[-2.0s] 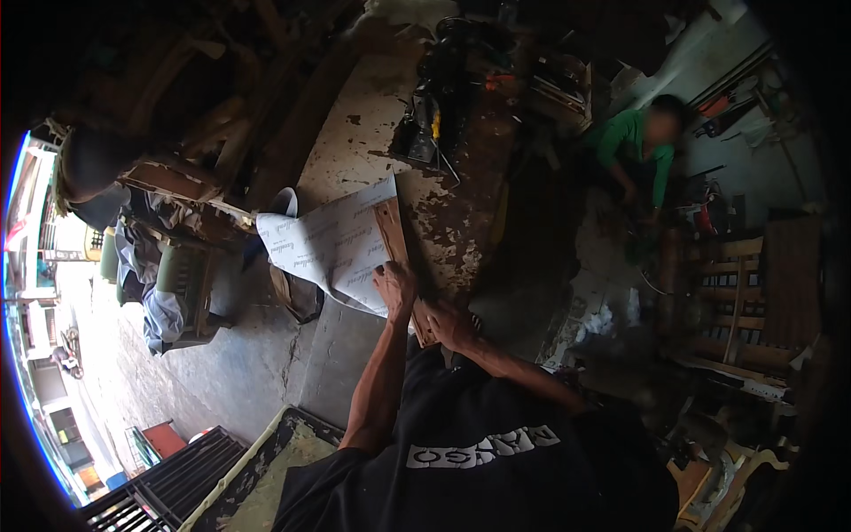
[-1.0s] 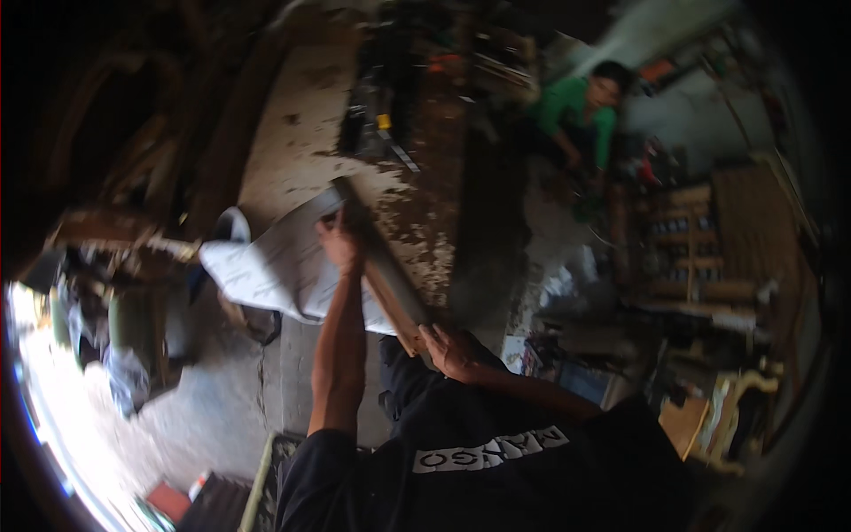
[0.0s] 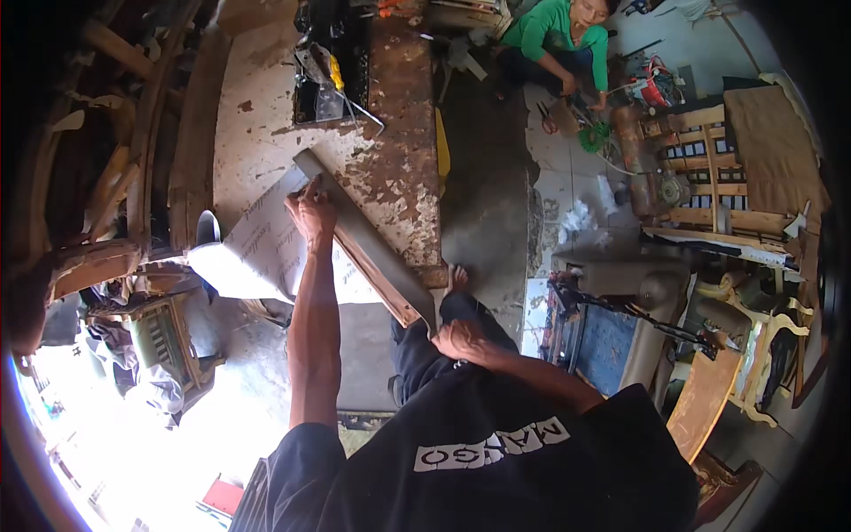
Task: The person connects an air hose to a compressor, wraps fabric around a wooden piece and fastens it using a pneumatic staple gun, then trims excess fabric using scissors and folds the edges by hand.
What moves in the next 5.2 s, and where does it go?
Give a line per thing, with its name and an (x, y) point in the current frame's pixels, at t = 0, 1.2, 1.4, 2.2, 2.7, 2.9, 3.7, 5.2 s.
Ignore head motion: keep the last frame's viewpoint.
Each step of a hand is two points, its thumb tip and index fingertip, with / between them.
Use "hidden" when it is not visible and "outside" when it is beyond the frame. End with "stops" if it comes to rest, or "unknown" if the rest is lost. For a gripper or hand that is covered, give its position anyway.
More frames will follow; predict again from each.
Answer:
wooden plank: (368, 270) (353, 256) (359, 230) hidden hidden hidden hidden hidden
grey fabric with white printed backing: (277, 250) (289, 246) (300, 244) hidden hidden hidden hidden hidden
green coiled air hose: (594, 136) (594, 136) (594, 136) (594, 136) (577, 139) (586, 136) (614, 127) (619, 112)
left hand: (323, 192)/(314, 174) (363, 225)/(349, 211) (402, 218)/(393, 205) (595, 134)/(586, 135) (632, 106)/(628, 108) (640, 109)/(634, 112) stops
right hand: (435, 336)/(449, 330) (533, 290)/(531, 291) (543, 264)/(541, 267) (596, 167)/(592, 171) (600, 152)/(597, 152) (601, 149)/(605, 150) (629, 113)/(624, 112) (636, 109)/(635, 109)

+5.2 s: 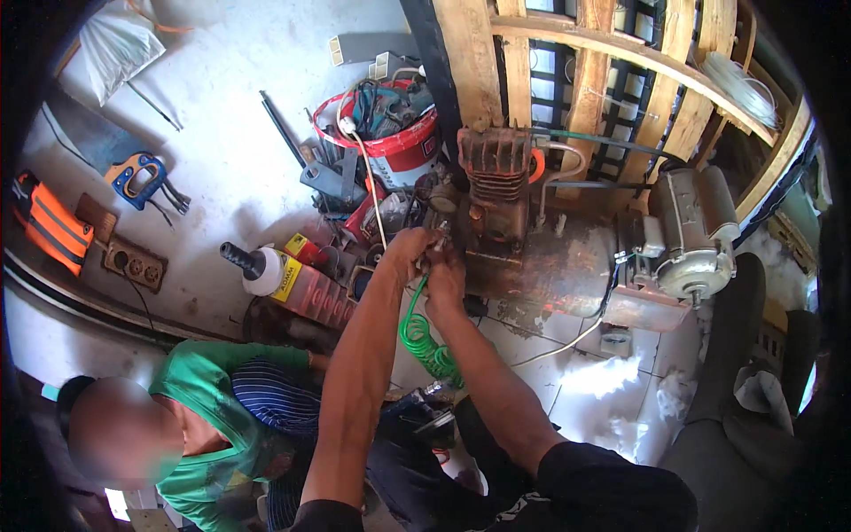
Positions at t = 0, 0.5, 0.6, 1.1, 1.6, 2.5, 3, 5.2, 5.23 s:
green coiled air hose: (428, 346) (431, 349) (429, 345) (422, 322) (434, 332) (434, 355) stops
left hand: (442, 231)/(440, 242) (443, 225)/(440, 231) (444, 217)/(444, 227) (443, 204)/(447, 220) (443, 202)/(452, 221) outside unknown
right hand: (432, 243)/(433, 237) (438, 239)/(433, 236) (438, 235)/(432, 233) (437, 226)/(433, 223) (443, 222)/(440, 222) (583, 467)/(588, 463) outside outside outside

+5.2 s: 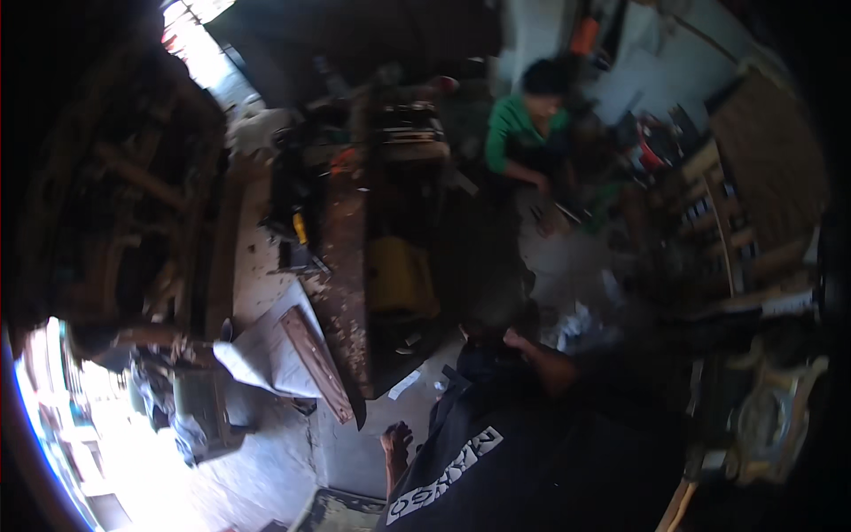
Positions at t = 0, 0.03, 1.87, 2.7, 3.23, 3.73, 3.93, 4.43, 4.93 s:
wooden plank: (316, 363) (316, 363) hidden (325, 367) (338, 362) (340, 363) (341, 363) (334, 358) (334, 353)
green coiled air hose: (601, 206) (601, 206) hidden (521, 301) (381, 272) (370, 271) (372, 267) (376, 281) (371, 286)
blue pneumatic staple gun: (572, 213) (572, 213) hidden (457, 272) (292, 296) (299, 299) (298, 301) (302, 300) (302, 293)
left hand: (403, 424)/(403, 423) (402, 419)/(401, 416) (444, 428)/(441, 436) (308, 318)/(297, 317) (308, 318)/(309, 321) (310, 318)/(310, 322) (310, 318)/(310, 322) (347, 374)/(344, 379) (357, 389)/(356, 393)
right hand: (499, 323)/(502, 325) (499, 330)/(502, 333) (553, 239)/(558, 235) (459, 274)/(462, 273) (298, 303)/(303, 287) (306, 304)/(311, 288) (304, 306)/(309, 290) (308, 305)/(315, 294) (303, 295)/(306, 296)

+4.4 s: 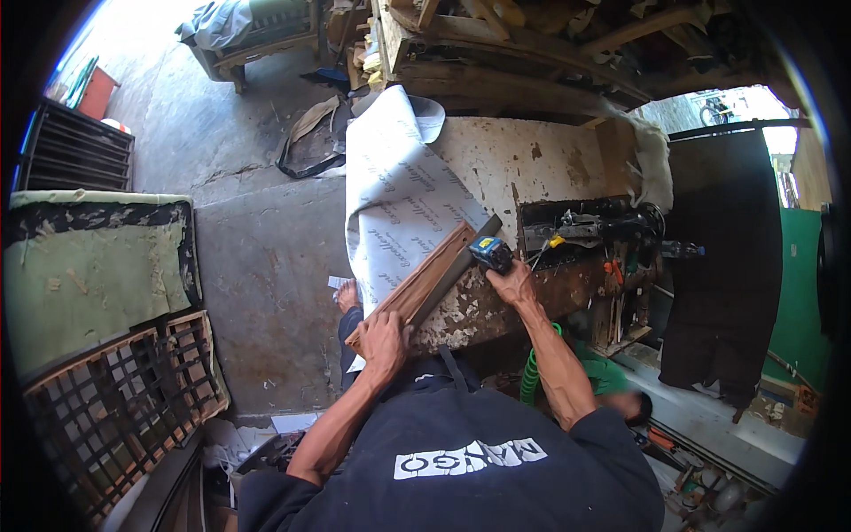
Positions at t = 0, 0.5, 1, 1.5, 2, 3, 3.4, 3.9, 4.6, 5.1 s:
wooden plank: (414, 286) (417, 281) (416, 274) (422, 270) (419, 271) (423, 271) (421, 274) (419, 280) stops
green coiled air hose: (531, 372) (527, 368) (522, 372) (550, 342) (567, 319) (543, 375) (533, 372) (520, 371) (517, 371) (512, 385)
blue pneumatic staple gun: (493, 255) (506, 263) (540, 259) (576, 252) (500, 248) (497, 261) (481, 264) (461, 288) (446, 311) (428, 332)
left hand: (408, 325)/(398, 318) (390, 336)/(382, 331) (386, 331)/(378, 326) (391, 332)/(383, 328) (391, 333)/(381, 329) (392, 334)/(383, 330) (393, 331)/(382, 327) (386, 342)/(377, 338) (379, 348)/(370, 342) (378, 346)/(370, 341)
right hand: (489, 267)/(497, 266) (502, 261)/(499, 261) (532, 254)/(530, 255) (561, 251)/(563, 253) (497, 258)/(504, 251) (491, 270)/(496, 265) (479, 272)/(487, 268) (459, 297)/(469, 293) (445, 319)/(456, 319) (429, 338)/(439, 335)

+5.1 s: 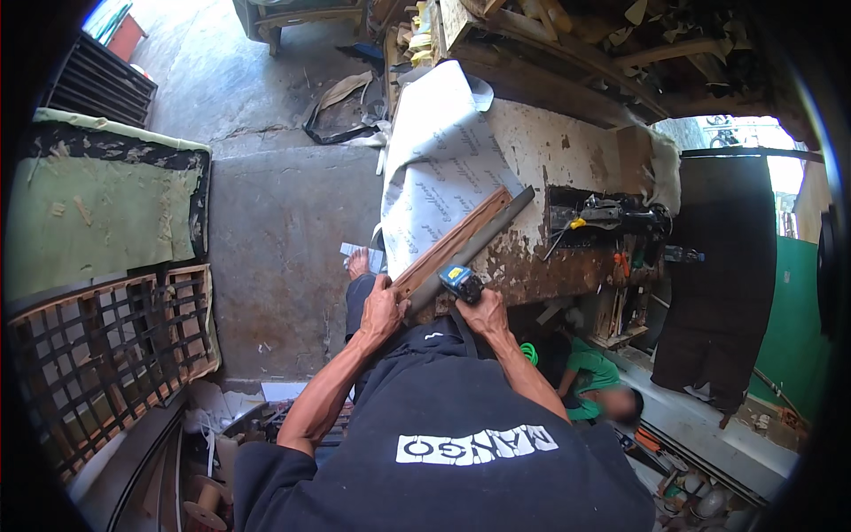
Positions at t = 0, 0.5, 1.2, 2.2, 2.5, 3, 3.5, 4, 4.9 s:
wooden plank: (449, 242) (451, 244) (451, 242) (462, 238) (471, 216) (464, 207) hidden hidden hidden
grey fabric with white printed backing: (443, 170) (440, 172) (444, 171) (473, 168) (483, 162) (486, 167) (482, 184) (435, 297) (446, 334)
green coiled air hose: (528, 354) (514, 367) (511, 381) (569, 345) (572, 337) stops
blue pneumatic staple gun: (463, 285) (452, 298) (482, 294) (572, 258) (579, 244) (587, 255) stops
left hand: (405, 299)/(397, 294) (406, 302)/(399, 296) (405, 297)/(393, 285) (498, 200)/(491, 196) (469, 208)/(462, 182) (467, 232)/(465, 194) (409, 147)/(435, 139) (403, 278)/(389, 250) (427, 335)/(408, 307)
right hand: (459, 295)/(467, 294) (448, 310)/(458, 313) (476, 305)/(483, 309) (561, 265)/(586, 251) (571, 251)/(595, 240) (518, 250)/(530, 237) (456, 216)/(476, 178) (445, 294)/(463, 274) (451, 343)/(445, 310)

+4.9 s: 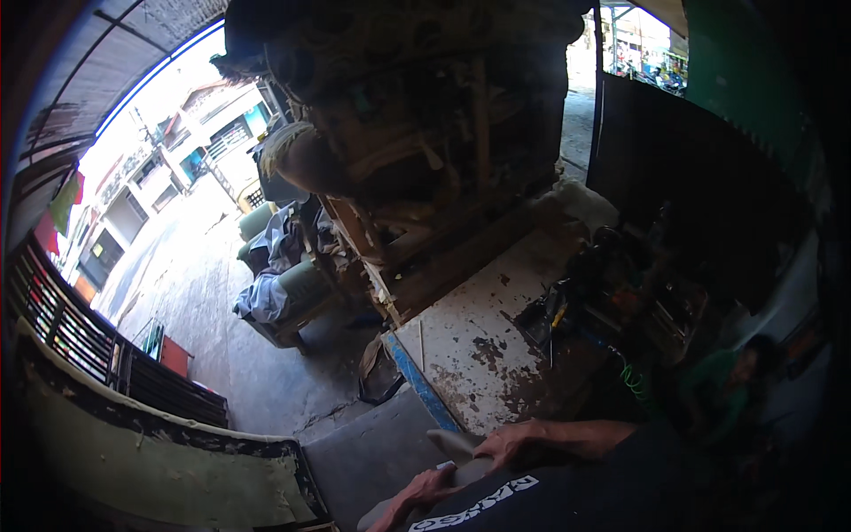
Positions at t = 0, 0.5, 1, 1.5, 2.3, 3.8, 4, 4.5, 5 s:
grey fabric with white printed backing: (452, 465) (454, 371) (464, 387) (469, 387) (476, 381) (478, 388) stops
left hand: (468, 478)/(455, 469) (438, 392)/(441, 380) (491, 443)/(489, 421) (509, 432)/(505, 409) (510, 405)/(504, 387) (577, 419)/(570, 412) (591, 443)/(584, 439) (601, 419)/(587, 418) (535, 406)/(530, 398)
right hand: (485, 473)/(479, 457) (475, 371)/(471, 365) (510, 421)/(496, 410) (522, 418)/(507, 396) (532, 385)/(535, 366) (681, 308)/(681, 299) (681, 307)/(684, 303) (703, 278)/(705, 277) (689, 308)/(684, 303)

